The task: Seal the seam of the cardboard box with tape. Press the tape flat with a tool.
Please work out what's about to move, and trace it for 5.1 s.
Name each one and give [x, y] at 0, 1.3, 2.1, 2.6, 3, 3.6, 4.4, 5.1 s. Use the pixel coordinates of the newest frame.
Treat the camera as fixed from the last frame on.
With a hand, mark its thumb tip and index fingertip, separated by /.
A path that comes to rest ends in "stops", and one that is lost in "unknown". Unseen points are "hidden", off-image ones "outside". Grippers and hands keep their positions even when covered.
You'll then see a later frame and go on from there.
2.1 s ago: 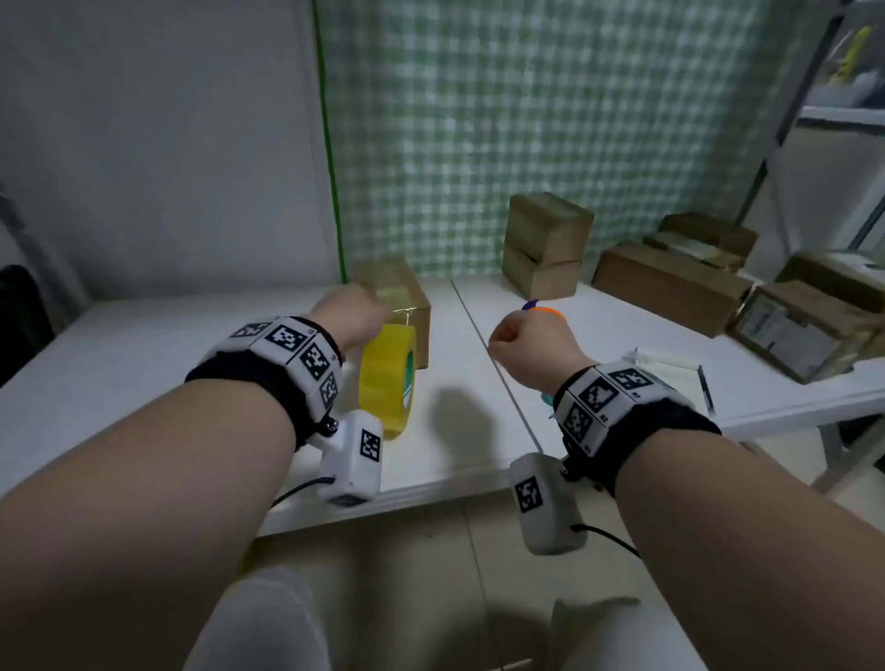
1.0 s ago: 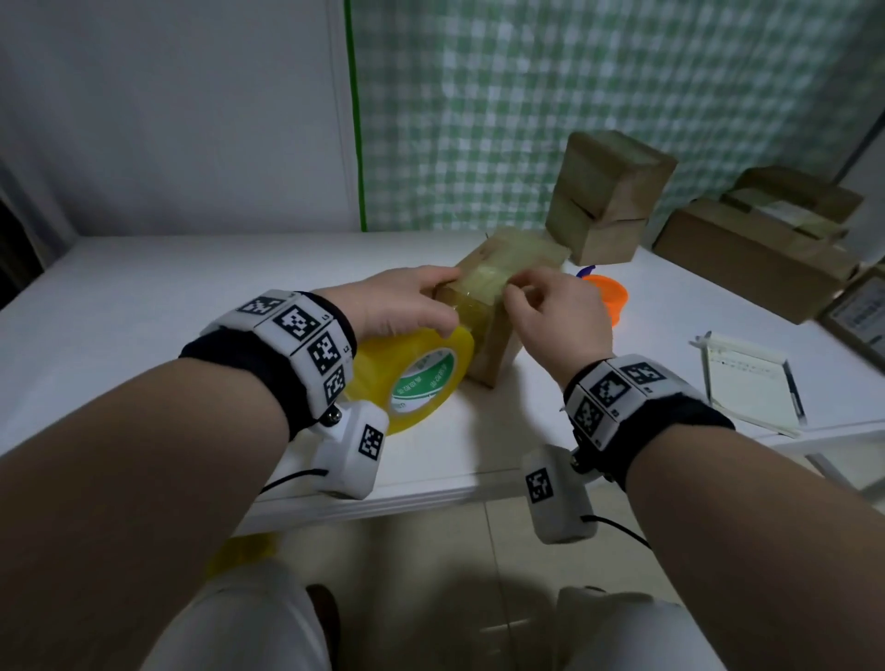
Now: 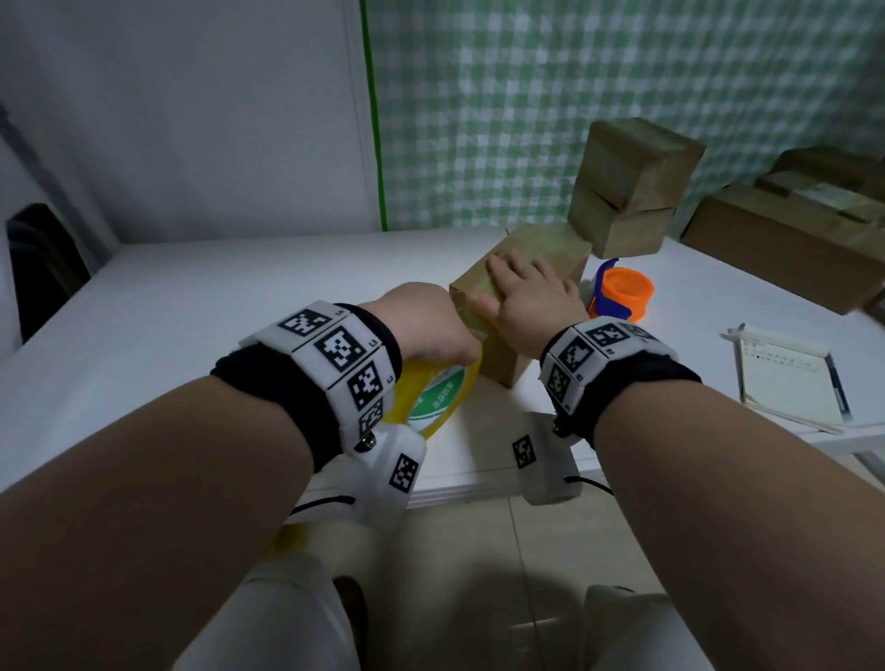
small teal cutter: hidden [623, 393] [547, 302] [499, 285] [484, 294] [477, 300] [487, 297] [499, 298]
left hand: [474, 352]/[441, 347] [489, 351]/[457, 323] [484, 346]/[453, 317] [479, 351]/[451, 345] stops
right hand: [469, 290]/[490, 254] [646, 385]/[653, 393] [538, 301]/[542, 286] [494, 280]/[485, 262] [469, 301]/[483, 297] [461, 306]/[462, 293] [471, 312]/[474, 297] [477, 325]/[493, 316]

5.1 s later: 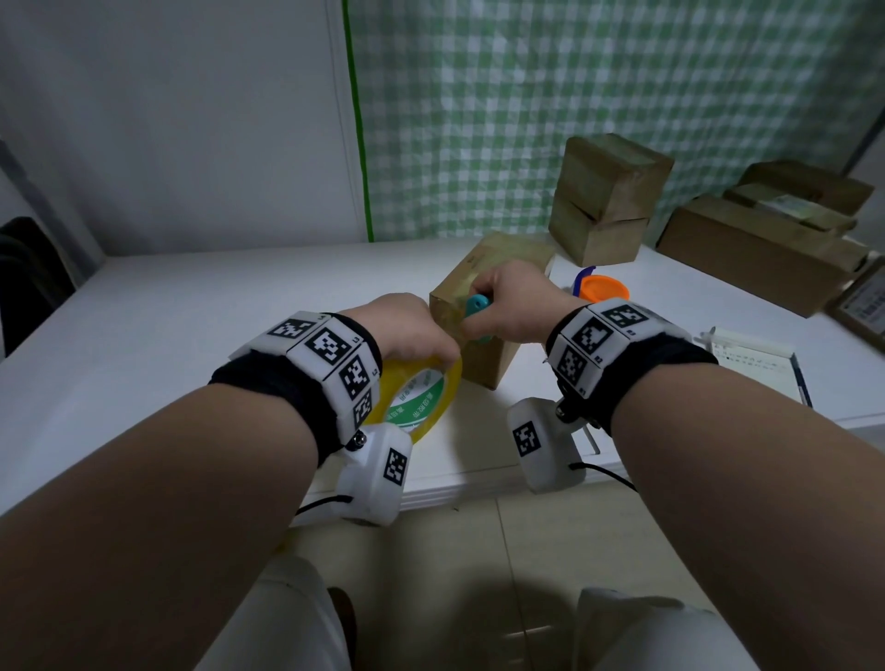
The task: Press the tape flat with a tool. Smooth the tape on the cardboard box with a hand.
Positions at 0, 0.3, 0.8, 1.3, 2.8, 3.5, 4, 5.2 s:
small taped cardboard box: [491, 304] [491, 304] [491, 304] [491, 304] [482, 329] stops
yellow tape roll: [411, 394] [410, 394] [376, 378] hidden [345, 380] stops
small teal cutter: [477, 304] [481, 303] [490, 308] [544, 389] [556, 414] stops
left hand: [455, 363]/[434, 348] [455, 363]/[433, 343] [411, 357]/[396, 313] [411, 349]/[405, 354] [515, 329]/[471, 288] [529, 331]/[463, 311] [514, 364]/[456, 304] [510, 364]/[471, 314]
right hand: [458, 330]/[473, 322] [459, 319]/[472, 317] [472, 307]/[487, 315] [541, 374]/[532, 373] [514, 301]/[503, 286] [518, 293]/[504, 283] [532, 288]/[504, 294] [499, 349]/[510, 291]

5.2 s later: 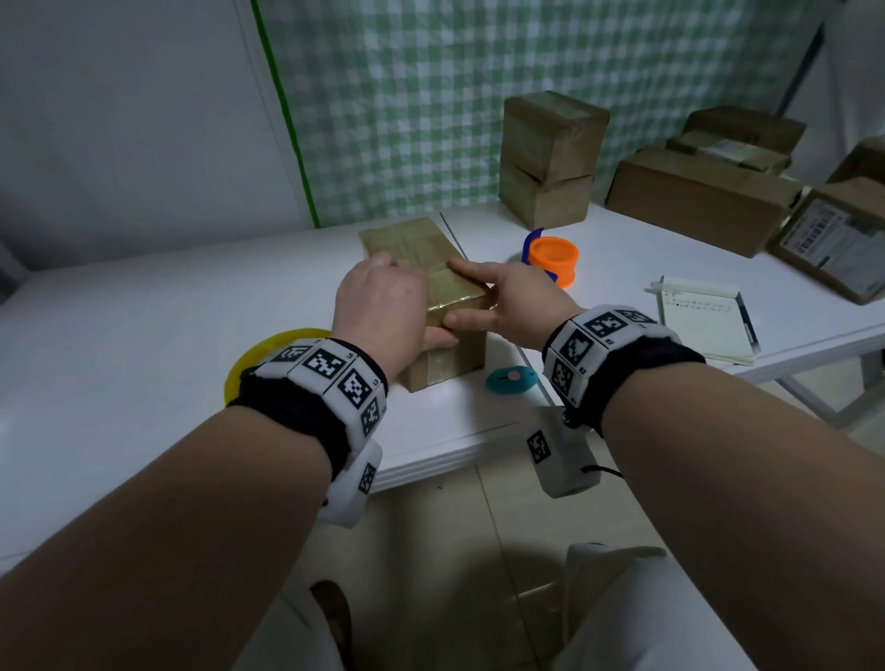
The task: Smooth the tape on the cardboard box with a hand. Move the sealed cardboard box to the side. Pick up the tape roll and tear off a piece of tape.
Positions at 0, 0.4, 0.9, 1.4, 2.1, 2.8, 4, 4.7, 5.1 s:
small taped cardboard box: [429, 300] [422, 302] [416, 301] [439, 209] [446, 193] [453, 210] stops
yellow tape roll: [283, 371] [283, 371] [283, 371] [283, 371] [301, 381] [402, 346] [434, 348] stops
left hand: [457, 333]/[415, 287] [421, 342]/[403, 249] [391, 335]/[384, 241] [356, 243]/[362, 215] [377, 344]/[340, 303] [405, 353]/[362, 274] [440, 325]/[421, 273] [422, 287]/[424, 285] [423, 268]/[417, 272]
right hand: [444, 319]/[452, 259] [449, 313]/[439, 254] [392, 311]/[433, 264] [431, 222]/[457, 189] [417, 243]/[428, 211] [388, 314]/[411, 259] [451, 271]/[447, 280] [463, 290]/[462, 292] [459, 273]/[458, 276]

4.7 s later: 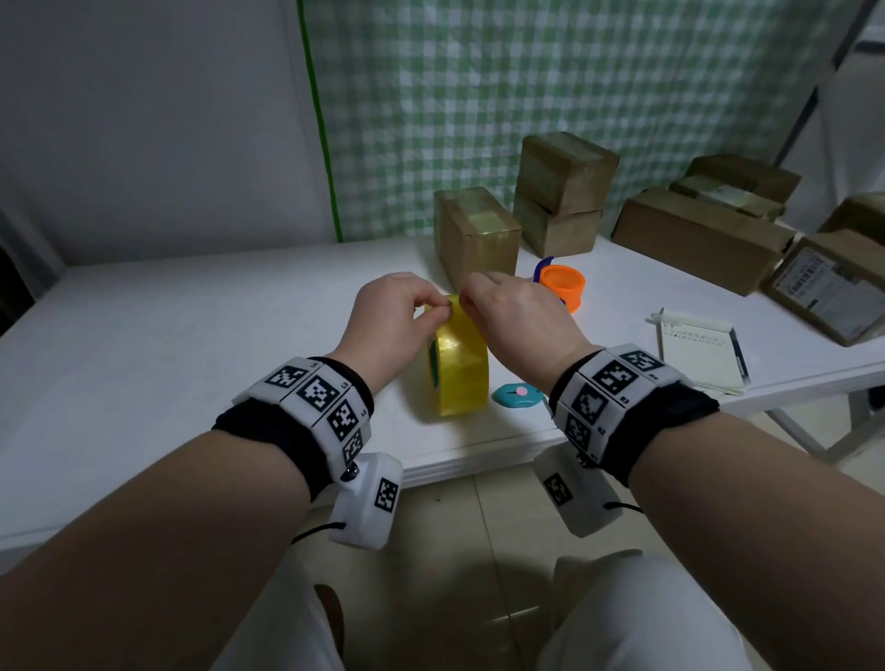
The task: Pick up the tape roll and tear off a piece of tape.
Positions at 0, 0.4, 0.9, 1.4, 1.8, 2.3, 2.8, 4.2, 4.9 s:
yellow tape roll: [459, 356] [459, 355] [459, 367] [459, 368] [459, 371] [457, 374] [457, 373] [415, 322] [441, 339]
left hand: [446, 305]/[447, 303] [449, 288]/[442, 291] [445, 291]/[452, 292] [438, 306]/[449, 296] [446, 318]/[451, 301] [462, 302]/[457, 304] [456, 288]/[443, 308] [432, 293]/[408, 317] [438, 362]/[447, 343]
right hand: [482, 310]/[481, 312] [480, 295]/[478, 297] [476, 293]/[475, 276] [476, 302]/[463, 297] [466, 308]/[461, 302] [459, 299]/[461, 306] [472, 300]/[486, 315] [467, 278]/[459, 297] [473, 320]/[469, 324]

